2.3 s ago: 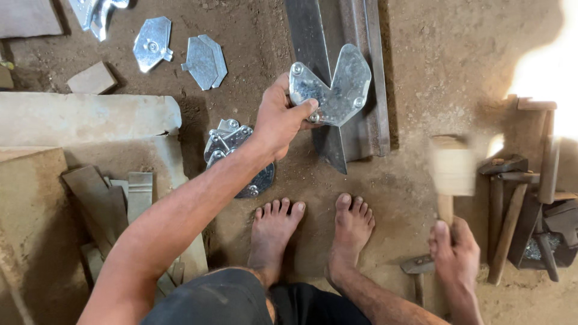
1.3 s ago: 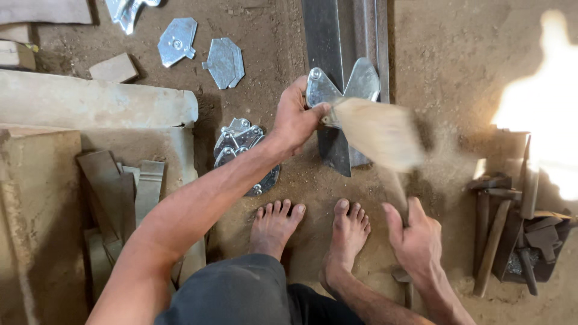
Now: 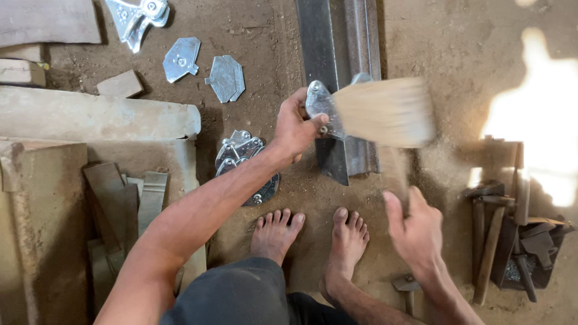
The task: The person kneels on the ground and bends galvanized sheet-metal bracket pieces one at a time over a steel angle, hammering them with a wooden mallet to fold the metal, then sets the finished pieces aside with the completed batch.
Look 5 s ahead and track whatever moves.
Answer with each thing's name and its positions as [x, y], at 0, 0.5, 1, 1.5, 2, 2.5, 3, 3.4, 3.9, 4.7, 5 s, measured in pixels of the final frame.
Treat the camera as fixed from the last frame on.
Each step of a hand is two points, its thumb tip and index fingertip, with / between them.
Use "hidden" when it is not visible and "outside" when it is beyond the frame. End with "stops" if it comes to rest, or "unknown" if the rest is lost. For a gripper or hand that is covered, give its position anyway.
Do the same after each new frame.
wooden mallet: [387, 119] [447, 106] [530, 285] [378, 143] [528, 273] [432, 137] [475, 108] [503, 176] [498, 192] [431, 113] [399, 118]
notched galvanized metal bracket: [325, 108] [339, 112] [339, 113] [336, 107] [339, 114] stops
left hand: [323, 117]/[323, 101] [326, 115]/[325, 98] [326, 116]/[325, 100] [326, 116]/[324, 102] [324, 118]/[323, 99] [333, 119]/[317, 99] stops
right hand: [393, 196]/[399, 202] [420, 205]/[417, 202] [469, 257]/[463, 241] [402, 217]/[405, 220] [451, 254]/[443, 239] [416, 216]/[411, 219] [433, 185]/[419, 199] [453, 182]/[424, 192] [424, 186]/[411, 199] [416, 184]/[408, 193] [396, 178]/[388, 195]

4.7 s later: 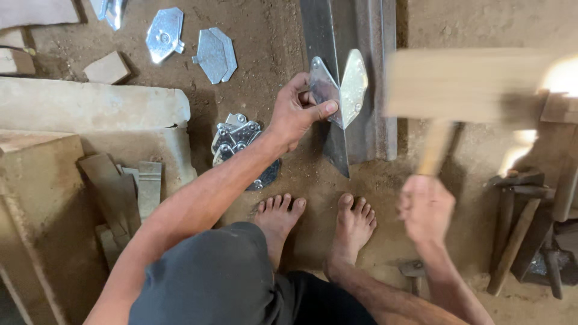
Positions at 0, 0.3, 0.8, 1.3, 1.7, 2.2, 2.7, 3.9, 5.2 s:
wooden mallet: [456, 93] [416, 97] [495, 82] [523, 243] [533, 164] [447, 140] [448, 106] [535, 210] [429, 184]
notched galvanized metal bracket: [340, 93] [338, 94] [339, 93] [340, 94] [341, 133] [340, 114] [342, 114] [343, 114] [355, 185]
left hand: [335, 105]/[328, 86] [336, 105]/[328, 87] [337, 104]/[329, 87] [337, 104]/[330, 86] [324, 149]/[363, 113] [351, 102]/[331, 82] [335, 94]/[333, 90] [335, 95]/[332, 92] [335, 211]/[325, 149]
right hand: [428, 178]/[419, 185] [406, 169]/[396, 187] [432, 180]/[417, 190] [485, 260]/[459, 231] [463, 221]/[449, 214] [411, 206]/[401, 211] [432, 175]/[415, 185] [537, 206]/[497, 194] [350, 211]/[357, 168]

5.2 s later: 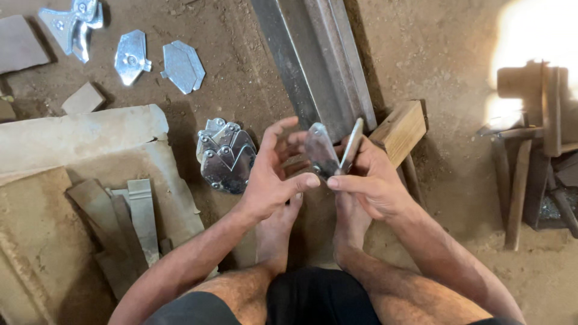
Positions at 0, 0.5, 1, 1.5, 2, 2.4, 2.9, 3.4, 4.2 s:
wooden mallet: [397, 135] [397, 135] [397, 135] [397, 135] [397, 135] [397, 135] [400, 140] [436, 133] [395, 110]
notched galvanized metal bracket: [334, 153] [311, 158] [359, 136] [425, 28] [420, 29] stops
notched galvanized metal bracket: [229, 168] [229, 168] [229, 168] [240, 162] [253, 174] [333, 144] [297, 70] stops
left hand: [320, 182]/[299, 126] [325, 172]/[303, 138] [279, 172]/[252, 127] [239, 176]/[208, 146] [238, 170]/[236, 160] [314, 149]/[314, 129] [287, 79]/[282, 65] [290, 81]/[280, 61] [293, 82]/[281, 54]
right hand: [336, 180]/[335, 139] [315, 176]/[326, 163] [351, 160]/[365, 134] [414, 51]/[464, 8] [369, 171]/[378, 160] [352, 147]/[340, 147] [398, 186]/[416, 180] [413, 192]/[415, 192] [391, 163]/[406, 168]

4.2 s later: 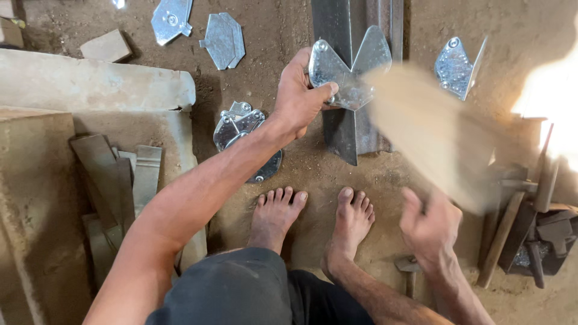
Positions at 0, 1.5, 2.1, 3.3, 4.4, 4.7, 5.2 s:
wooden mallet: [432, 140] [495, 88] [500, 164] [502, 104] [542, 123] [513, 67] [569, 203]
notched galvanized metal bracket: [350, 77] [350, 77] [350, 77] [352, 76] [357, 68] [354, 69] [352, 72]
left hand: [335, 86]/[330, 57] [338, 85]/[335, 55] [336, 85]/[333, 54] [336, 85]/[331, 53] [345, 87]/[334, 67] stops
right hand: [408, 187]/[420, 196] [446, 185]/[448, 180] [414, 183]/[421, 183] [435, 190]/[435, 193] [485, 153]/[446, 160] [456, 157]/[436, 167] [546, 210]/[503, 206]

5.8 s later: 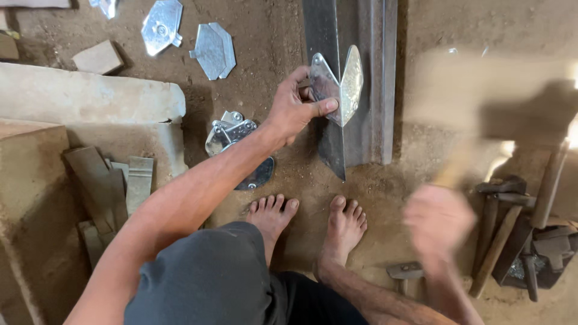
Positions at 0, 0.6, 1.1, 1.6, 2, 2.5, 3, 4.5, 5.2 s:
wooden mallet: [483, 104] [514, 152] [442, 138] [455, 161] [406, 126] [411, 115] [417, 105] [414, 185] [414, 185]
notched galvanized metal bracket: [339, 88] [339, 138] [346, 122] [343, 121] [339, 120] [343, 120] [342, 120] [335, 188] [416, 159]
left hand: [335, 102]/[327, 77] [330, 156]/[364, 120] [345, 107]/[326, 96] [336, 104]/[333, 97] [334, 103]/[330, 97] [334, 101]/[329, 97] [333, 103]/[329, 99] [340, 201]/[328, 168] [274, 181]/[268, 152]
right hand: [415, 196]/[418, 209] [446, 218]/[428, 220] [409, 213]/[399, 217] [397, 208]/[398, 205] [447, 215]/[434, 204] [499, 226]/[470, 209] [418, 197]/[413, 195] [329, 200]/[348, 193] [387, 168]/[430, 151]

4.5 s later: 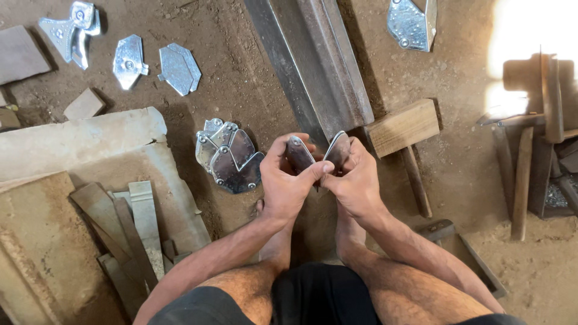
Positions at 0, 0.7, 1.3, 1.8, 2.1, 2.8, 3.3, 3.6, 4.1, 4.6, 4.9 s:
wooden mallet: [404, 133] [404, 133] [404, 133] [404, 133] [404, 133] [404, 133] [404, 133] [404, 133] [413, 135] [407, 90] [396, 108]
notched galvanized metal bracket: [318, 155] [386, 101] [422, 26] [421, 28] [411, 36] stops
notched galvanized metal bracket: [238, 171] [238, 171] [236, 167] [235, 167] [235, 167] [235, 167] [312, 153] [326, 139] [297, 69] stops
left hand: [327, 167]/[308, 140] [261, 167]/[245, 141] [236, 170]/[203, 139] [236, 170]/[202, 137] [235, 173]/[203, 141] [236, 176]/[213, 161] [288, 147]/[286, 137] [306, 136]/[298, 112] [284, 80]/[277, 64] [284, 76]/[277, 60] [286, 76]/[279, 60]
right hand: [320, 172]/[336, 160] [367, 123]/[401, 91] [414, 39]/[429, 13] [413, 38]/[434, 13] [402, 34]/outside [395, 100]/[413, 80] [331, 153]/[324, 157] [352, 147]/[343, 147] [423, 192]/[435, 187] [408, 174]/[408, 168] [373, 169]/[382, 163]

